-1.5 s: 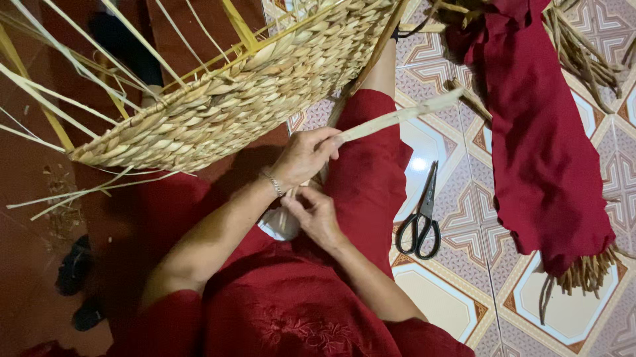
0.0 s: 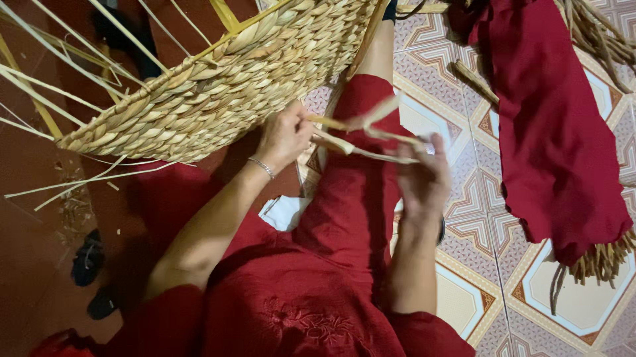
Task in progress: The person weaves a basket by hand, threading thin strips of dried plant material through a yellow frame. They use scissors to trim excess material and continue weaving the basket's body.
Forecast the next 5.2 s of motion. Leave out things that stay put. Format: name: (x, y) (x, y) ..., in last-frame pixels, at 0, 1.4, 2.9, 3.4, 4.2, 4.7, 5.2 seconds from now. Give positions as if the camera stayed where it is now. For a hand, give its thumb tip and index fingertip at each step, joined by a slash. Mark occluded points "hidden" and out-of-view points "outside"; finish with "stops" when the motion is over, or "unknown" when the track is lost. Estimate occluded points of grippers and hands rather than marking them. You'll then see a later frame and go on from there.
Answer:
woven basket with yellow frame: (238, 87) (238, 87) (243, 34) (238, 34) (245, 34) (244, 36) (246, 28)
flat pale dried plant strip: (368, 153) (333, 173) (238, 167) (237, 164) (212, 74) (249, 122) (334, 66)
thin brown dried stalk piece: (383, 134) (378, 156) stops
left hand: (305, 116)/(304, 119) (319, 199)/(324, 195) (174, 44)/(175, 47) (170, 49)/(181, 43) (148, 10)/(164, 15) (172, 33)/(177, 13) (177, 39)/(168, 32)
right hand: (422, 157)/(429, 140) (449, 127)/(439, 118) (196, 68)/(158, 45) (184, 72)/(140, 41) (218, 74)/(221, 61) (249, 96)/(239, 92) (354, 67)/(335, 53)

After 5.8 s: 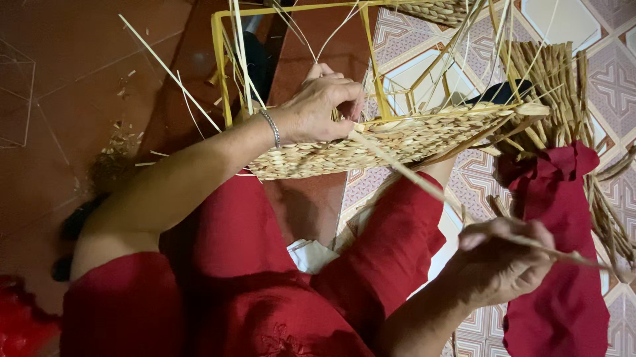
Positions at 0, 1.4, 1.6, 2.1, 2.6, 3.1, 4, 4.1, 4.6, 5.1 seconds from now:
woven basket with yellow frame: (388, 134) (396, 130) (396, 130) (391, 128) (386, 123) (395, 128) stops
flat pale dried plant strip: (467, 218) (370, 178) (368, 177) (365, 147) (358, 108) (372, 129) (371, 115) (373, 113) (374, 106) (367, 118)
left hand: (349, 122)/(348, 119) (356, 128)/(358, 119) (355, 130)/(354, 120) (362, 103)/(366, 96) (358, 91)/(360, 80) (363, 122)/(365, 95) (364, 107)/(360, 107) (365, 102)/(359, 102) (368, 104)/(367, 97) (368, 125)/(361, 105)
right hand: (529, 259)/(520, 234) (363, 146)/(374, 133) (363, 138)/(375, 129) (352, 134)/(362, 129) (360, 132)/(361, 123) (360, 135)/(360, 125) (356, 123)/(369, 124) (356, 120)/(370, 120) (354, 117)/(368, 115) (360, 131)/(369, 124)

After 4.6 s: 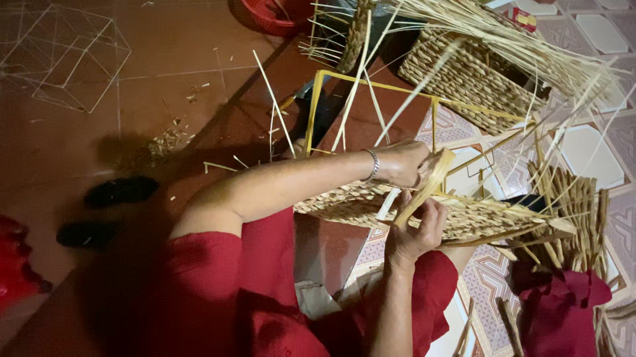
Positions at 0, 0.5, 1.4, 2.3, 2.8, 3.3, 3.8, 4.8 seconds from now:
woven basket with yellow frame: (437, 206) (438, 210) (434, 217) (438, 219) stops
flat pale dried plant strip: (425, 188) (416, 196) (401, 222) (410, 226) (407, 218) (410, 247) (411, 230) (406, 214)
left hand: (418, 185)/(418, 178) (414, 202)/(411, 183) (402, 193)/(393, 194) (395, 201)/(409, 197) (403, 203)/(405, 198) (406, 200)/(396, 197) (408, 198)/(418, 188) (400, 204)/(414, 196)
right hand: (407, 192)/(421, 196) (408, 206)/(419, 203) (408, 245)/(409, 253) (407, 240)/(421, 229) (410, 225)/(410, 229) (413, 263)/(420, 257) (414, 243)/(419, 248) (406, 214)/(413, 214)

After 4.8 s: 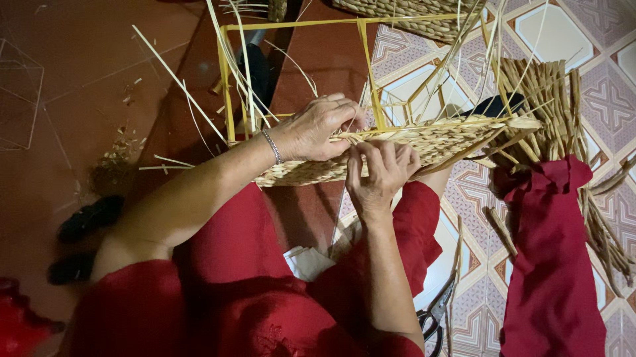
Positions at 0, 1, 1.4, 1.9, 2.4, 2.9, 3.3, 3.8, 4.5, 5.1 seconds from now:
flat pale dried plant strip: (354, 149) (404, 194) (389, 216) (362, 157) (366, 110) stops
left hand: (346, 139)/(356, 127) (348, 126)/(356, 127) (358, 117)/(360, 98) (348, 124)/(352, 115) (376, 86)/(378, 99) (371, 124)/(370, 120) (361, 133)/(362, 126) (368, 128)/(363, 120) (363, 133)/(362, 116) (363, 117)/(372, 115)
right hand: (354, 149)/(360, 146) (455, 259)/(448, 237) (405, 214)/(395, 228) (372, 155)/(373, 180) (369, 159)/(376, 139) (372, 158)/(372, 137) (373, 155)/(374, 140) (372, 143)/(380, 138) (371, 144)/(378, 141) (383, 159)/(387, 159)

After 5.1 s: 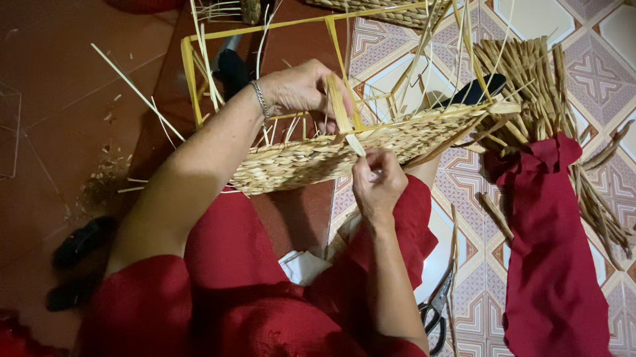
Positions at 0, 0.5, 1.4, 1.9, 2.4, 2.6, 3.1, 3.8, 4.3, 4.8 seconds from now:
flat pale dried plant strip: (340, 111) (360, 156) (353, 138) (384, 168) (372, 151) (360, 141) (360, 141) (384, 205) (409, 201) (397, 206)
left hand: (340, 116)/(350, 113) (343, 119)/(361, 122) (311, 109)/(327, 87) (308, 106)/(298, 64) (362, 128)/(351, 127) (345, 114)/(342, 116) (335, 108)/(330, 113) (344, 135)/(349, 126) (338, 121)/(355, 107) (355, 103)/(362, 76)
right hand: (365, 156)/(369, 157) (386, 200)/(389, 201) (369, 154)/(371, 160) (401, 179)/(403, 185) (398, 153)/(462, 140) (367, 150)/(380, 137) (372, 143)/(385, 150) (383, 178)/(384, 171) (402, 195)/(403, 180) (413, 192)/(404, 208)

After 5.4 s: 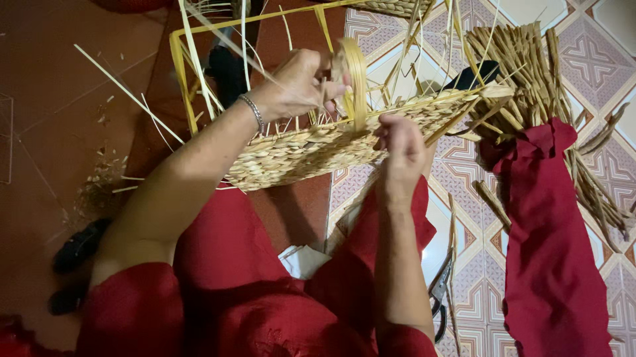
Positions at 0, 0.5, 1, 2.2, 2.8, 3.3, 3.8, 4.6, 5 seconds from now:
flat pale dried plant strip: (356, 79) (341, 83) (344, 85) (351, 141) (378, 164) (364, 148) (409, 168) (360, 67) (357, 77)
left hand: (344, 91)/(344, 90) (339, 111)/(335, 104) (338, 118)/(335, 101) (341, 114)/(349, 101) (341, 116)/(341, 115) (345, 95)/(346, 100) (349, 84)/(355, 77) (355, 79)/(352, 79) (358, 110)/(358, 93)
right hand: (397, 119)/(383, 116) (350, 147)/(348, 130) (349, 145)/(349, 128) (373, 180)/(377, 182) (395, 190)/(411, 167) (377, 156)/(379, 156) (447, 183)/(430, 183) (382, 130)/(382, 116) (367, 141)/(367, 120)

